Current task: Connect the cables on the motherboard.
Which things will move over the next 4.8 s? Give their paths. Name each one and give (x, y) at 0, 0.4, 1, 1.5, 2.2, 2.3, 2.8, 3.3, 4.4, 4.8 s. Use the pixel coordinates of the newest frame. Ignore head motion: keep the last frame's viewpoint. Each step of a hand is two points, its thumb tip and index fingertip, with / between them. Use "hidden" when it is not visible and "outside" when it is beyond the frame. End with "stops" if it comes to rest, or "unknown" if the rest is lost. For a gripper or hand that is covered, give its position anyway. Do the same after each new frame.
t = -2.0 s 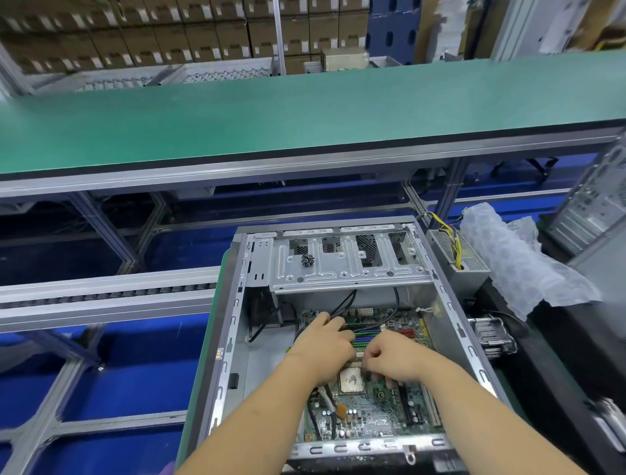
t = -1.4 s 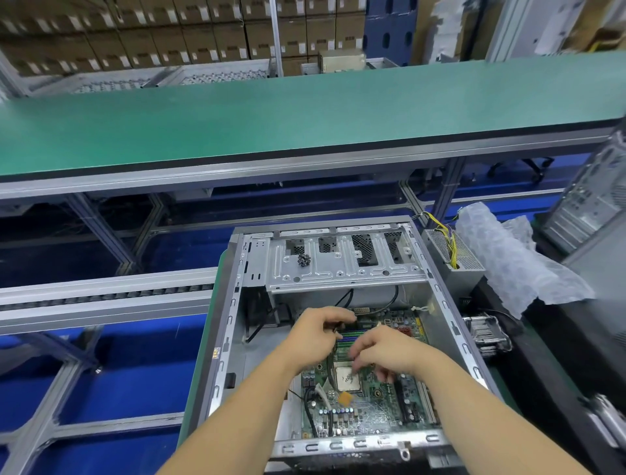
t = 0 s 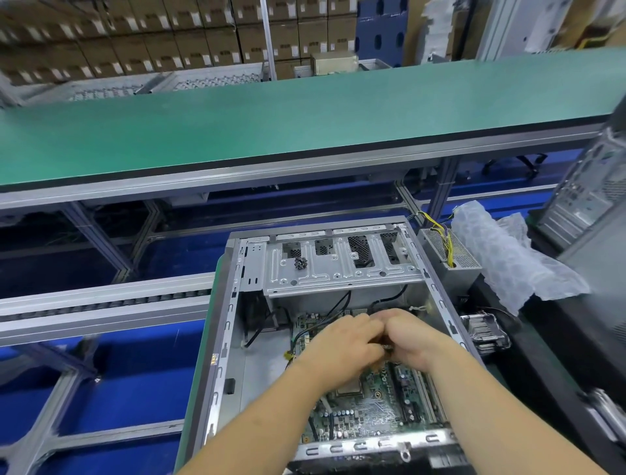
black cable with orange connector: (377, 307) (371, 320) (387, 339) (395, 337) (397, 344) (397, 345) (399, 348) (398, 348) stops
left hand: (369, 356)/(372, 355) (350, 363)/(371, 362) (389, 380)/(397, 381) (443, 385)/(429, 386) (449, 403)/(440, 396) (447, 405)/(441, 399) (452, 411)/(437, 412) (449, 407)/(434, 406) (457, 417)/(445, 408) (457, 421)/(445, 410)
right hand: (370, 331)/(354, 338) (368, 323)/(363, 332) (424, 260)/(418, 252) (423, 275)/(419, 265) (423, 274)/(420, 262) stops

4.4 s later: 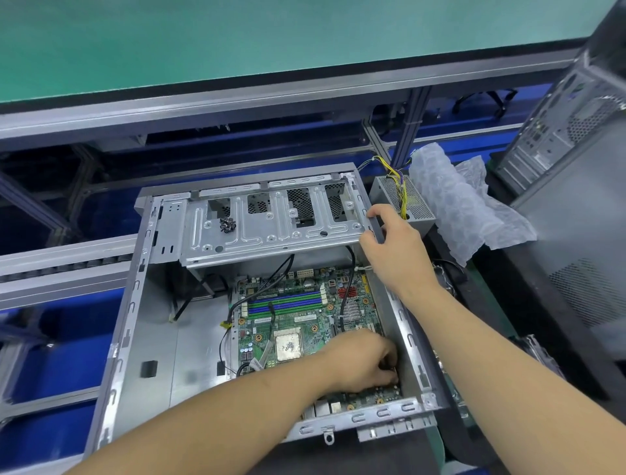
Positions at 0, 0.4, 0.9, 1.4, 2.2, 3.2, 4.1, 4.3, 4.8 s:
black cable with orange connector: (342, 313) (345, 311) (356, 306) (346, 308) (350, 306) (339, 312) (330, 304) (328, 307) (341, 311)
left hand: (395, 374)/(385, 365) (395, 379)/(385, 367) (393, 375)/(378, 370) (396, 378)/(385, 372) (396, 383)/(386, 374) (388, 370)/(383, 369) (401, 382)/(386, 371) (388, 385)/(393, 361) (378, 370)/(387, 369)

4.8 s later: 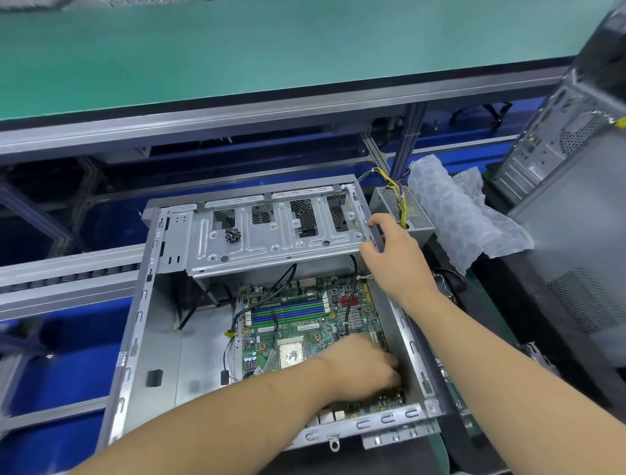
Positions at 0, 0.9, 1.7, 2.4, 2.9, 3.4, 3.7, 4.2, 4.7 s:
black cable with orange connector: (346, 316) (360, 333) (326, 360) (326, 360) (326, 360) (326, 360) (326, 360) (333, 362) (341, 363)
black cable with yellow connector: (257, 302) (257, 302) (275, 287) (267, 286) (266, 302) (275, 293) (288, 298) (304, 296) (319, 289)
left hand: (381, 378)/(390, 377) (376, 383)/(376, 382) (322, 314)/(312, 319) (271, 288)/(276, 293) (265, 279)/(282, 274) (259, 275)/(287, 283) (298, 309)/(306, 301) (316, 305)/(320, 312) (334, 297)/(341, 302)
right hand: (367, 241)/(367, 227) (368, 241)/(368, 226) (368, 241)/(367, 226) (370, 242)/(373, 233) (278, 315)/(279, 309) (294, 299)/(296, 292) (309, 308)/(307, 300) (339, 308)/(333, 310) (335, 304)/(322, 314)

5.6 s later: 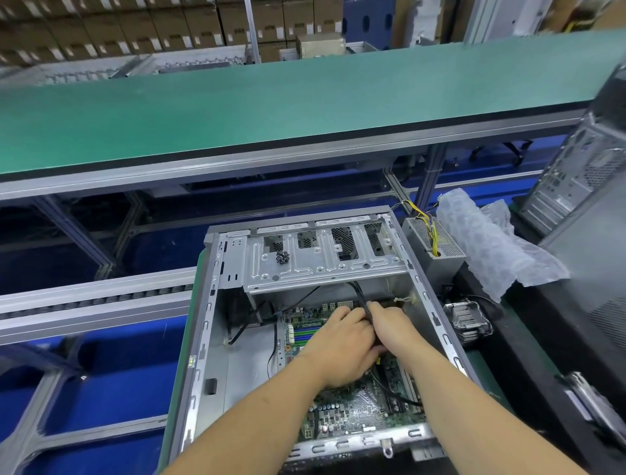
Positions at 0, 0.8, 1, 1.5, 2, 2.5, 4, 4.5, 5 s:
black cable with orange connector: (381, 383) (383, 386) (377, 361) (374, 358) (384, 342) (374, 360) (382, 389) (382, 362) (382, 362)
black cable with yellow connector: (364, 306) (365, 299) (365, 313) (360, 312) (341, 325) (354, 311) (344, 307) (380, 302) (401, 291)
left hand: (382, 345)/(370, 337) (374, 348)/(373, 343) (362, 315)/(364, 334) (365, 334)/(364, 334) (336, 320)/(341, 316) (351, 320)/(353, 312) (375, 352)/(383, 352) (397, 334)/(399, 331) (400, 334)/(391, 328)
right hand: (370, 304)/(360, 325) (370, 311)/(376, 328) (369, 313)/(358, 309) (375, 316)/(366, 309) (385, 302)/(377, 306) (362, 316)/(351, 310) (364, 303)/(372, 330) (406, 254)/(404, 244) (408, 254)/(407, 243)

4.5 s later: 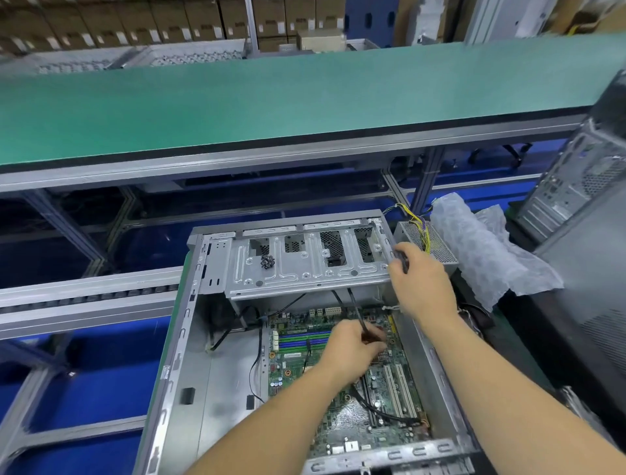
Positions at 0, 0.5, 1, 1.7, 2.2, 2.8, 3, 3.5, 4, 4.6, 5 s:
black cable with yellow connector: (360, 318) (384, 306) (383, 305) (373, 312) stops
left hand: (385, 343)/(386, 340) (388, 342)/(379, 336) (375, 330)/(387, 327) (370, 340)/(366, 348) (318, 345)/(288, 357) (307, 331)/(303, 347) (318, 325)/(315, 344) (320, 336)/(324, 339) (341, 349)/(329, 360) (330, 325)/(331, 315) (330, 326)/(331, 316)
right hand: (396, 261)/(394, 250) (398, 260)/(397, 250) (396, 262)/(395, 253) (395, 261)/(396, 252) (398, 261)/(398, 250) (399, 258)/(399, 249) (398, 259)/(399, 248) (331, 340)/(317, 329) (351, 321)/(349, 313) (334, 326)/(335, 321) (382, 254)/(378, 262)

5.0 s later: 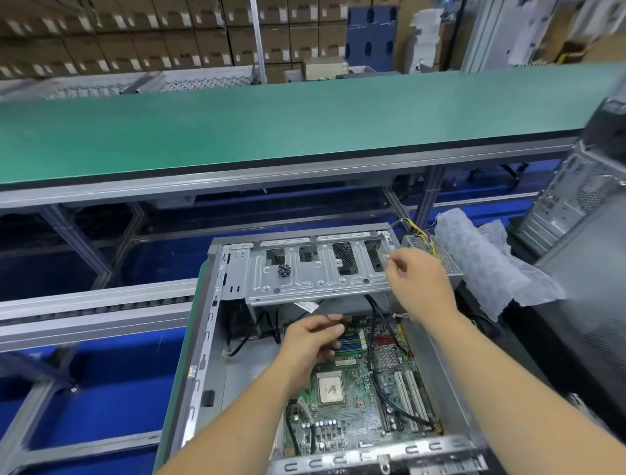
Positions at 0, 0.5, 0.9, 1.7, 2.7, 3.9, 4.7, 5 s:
thin black cable with white label: (306, 310) (330, 312) (314, 313) (325, 312) (333, 312) (336, 310) (330, 314) (330, 311)
left hand: (343, 333)/(344, 323) (350, 325)/(349, 331) (370, 314)/(370, 322) (369, 306)/(374, 305) (379, 318)/(385, 322) (381, 317)/(386, 322) (386, 322)/(387, 311) (384, 317)/(386, 322)
right hand: (392, 264)/(389, 272) (400, 271)/(405, 273) (409, 267)/(410, 269) (412, 268)/(410, 279) stops

